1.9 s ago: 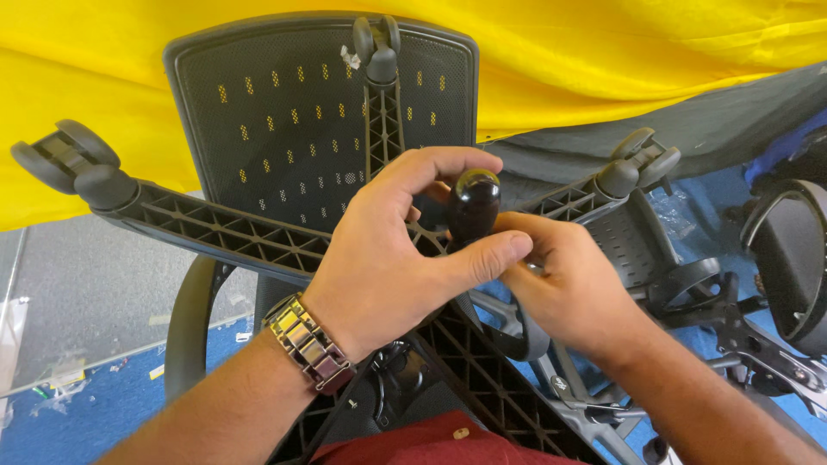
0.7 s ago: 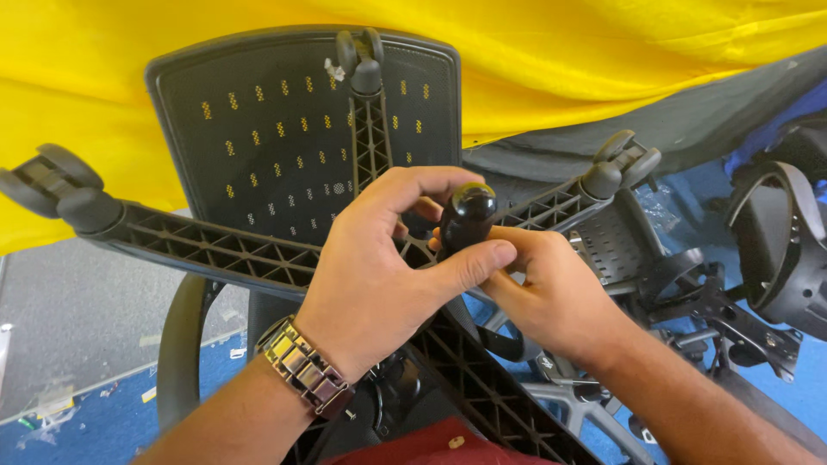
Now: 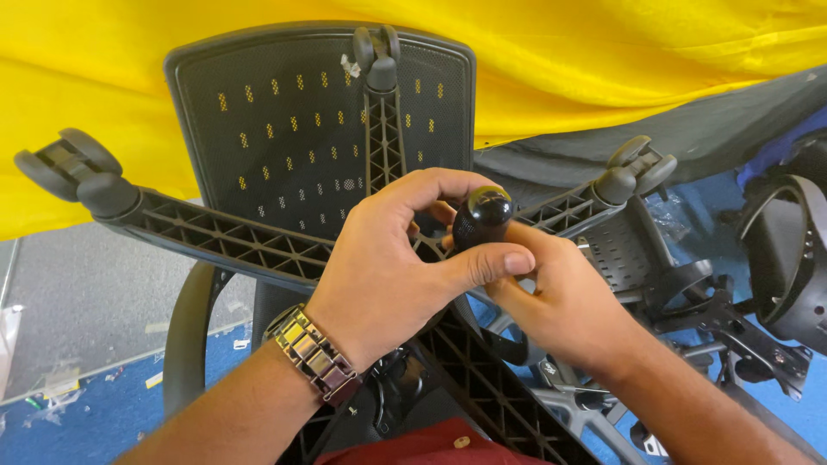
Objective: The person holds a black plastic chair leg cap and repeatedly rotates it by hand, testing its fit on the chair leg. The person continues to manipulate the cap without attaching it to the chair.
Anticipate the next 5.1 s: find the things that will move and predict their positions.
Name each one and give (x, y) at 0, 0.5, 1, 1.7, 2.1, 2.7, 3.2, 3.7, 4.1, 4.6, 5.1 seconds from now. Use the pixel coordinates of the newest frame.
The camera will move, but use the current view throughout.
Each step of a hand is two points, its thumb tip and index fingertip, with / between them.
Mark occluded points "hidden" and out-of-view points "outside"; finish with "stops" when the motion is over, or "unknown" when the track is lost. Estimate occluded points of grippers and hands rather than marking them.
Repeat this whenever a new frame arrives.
left hand: (520, 268)/(493, 203) (523, 276)/(496, 197) (504, 251)/(492, 189) (512, 260)/(496, 190) (490, 254)/(496, 196) (495, 249)/(492, 192) (497, 246)/(489, 188) (497, 254)/(494, 194) (504, 257)/(489, 207) (508, 262)/(491, 195) (492, 254)/(492, 184)
right hand: (483, 277)/(474, 250) (499, 271)/(490, 266) (480, 278)/(452, 241) (498, 272)/(481, 260) (494, 268)/(475, 241) (495, 265)/(480, 233) (495, 267)/(475, 241) (492, 264)/(474, 231) (501, 256)/(478, 242) (490, 274)/(478, 251) (486, 277)/(479, 244)

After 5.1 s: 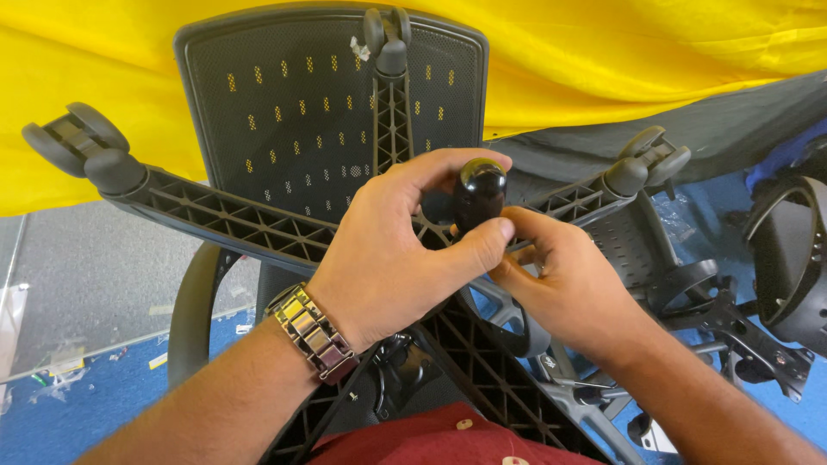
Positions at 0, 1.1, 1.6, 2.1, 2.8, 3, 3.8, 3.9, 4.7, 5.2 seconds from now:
left hand: (502, 238)/(504, 167) (504, 239)/(502, 178) (504, 241)/(505, 176) (515, 239)/(504, 168) (512, 243)/(496, 183) (498, 247)/(494, 188) (508, 244)/(489, 179) (514, 246)/(492, 176) (498, 234)/(495, 180) (492, 241)/(501, 183)
right hand: (492, 265)/(486, 232) (476, 267)/(468, 229) (479, 269)/(469, 228) (475, 266)/(460, 219) (478, 266)/(465, 210) (479, 264)/(459, 220) (478, 264)/(466, 222) (471, 261)/(460, 208) (469, 260)/(453, 221) (476, 265)/(458, 221)

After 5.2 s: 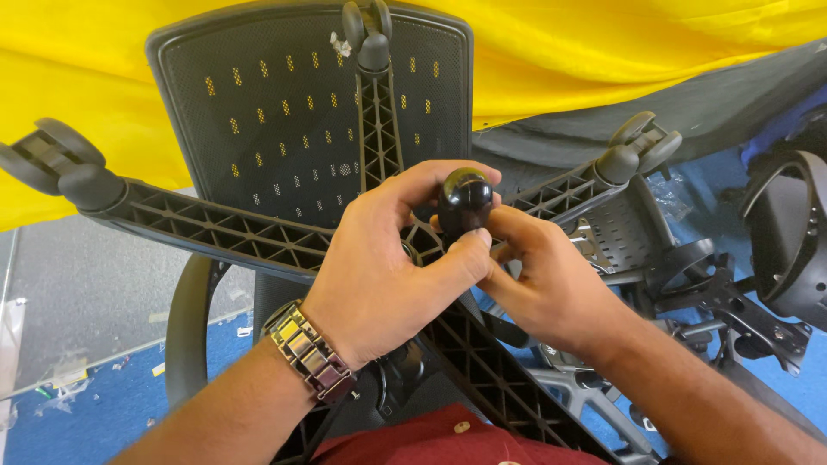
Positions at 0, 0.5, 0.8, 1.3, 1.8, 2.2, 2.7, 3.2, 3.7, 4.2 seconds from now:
left hand: (481, 248)/(488, 186) (479, 240)/(483, 184) (495, 236)/(472, 186) (499, 239)/(477, 170) (494, 241)/(480, 155) (483, 246)/(488, 179) (492, 228)/(486, 180) (495, 239)/(482, 179) (504, 245)/(480, 195) (501, 239)/(477, 176)
right hand: (471, 267)/(450, 223) (467, 263)/(449, 215) (464, 264)/(460, 227) (467, 263)/(455, 220) (474, 269)/(458, 219) (475, 267)/(450, 206) (464, 268)/(457, 212) (472, 266)/(463, 209) (467, 266)/(454, 207) (470, 266)/(458, 219)

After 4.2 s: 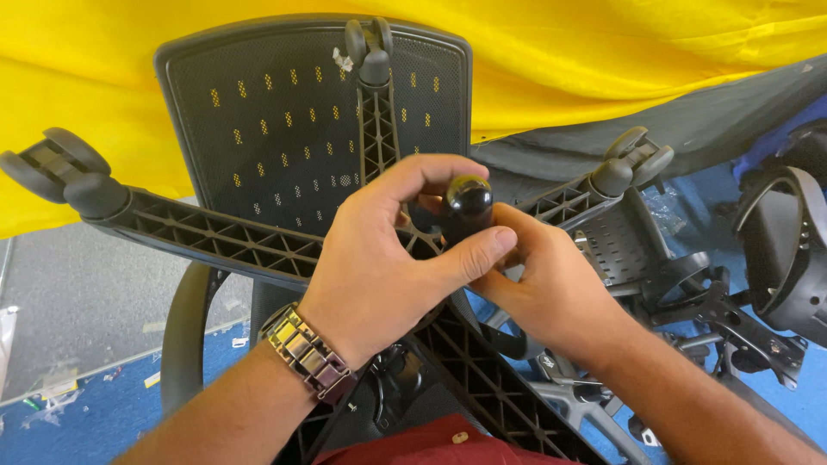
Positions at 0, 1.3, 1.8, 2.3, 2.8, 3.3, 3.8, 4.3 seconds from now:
glossy black rounded tool handle (screwdriver): (467, 209) (477, 211) (473, 212) (473, 211) (473, 208) (484, 205) (484, 209) (482, 215)
left hand: (502, 247)/(480, 185) (505, 250)/(488, 198) (501, 248)/(483, 203) (506, 246)/(482, 206) (500, 245)/(475, 206) (502, 244)/(487, 193) (506, 246)/(493, 201) (504, 248)/(487, 203)
right hand: (470, 273)/(459, 226) (468, 272)/(454, 218) (469, 273)/(452, 222) (473, 273)/(458, 231) (472, 276)/(459, 223) (474, 276)/(460, 218) (480, 272)/(464, 228) (480, 276)/(465, 210)

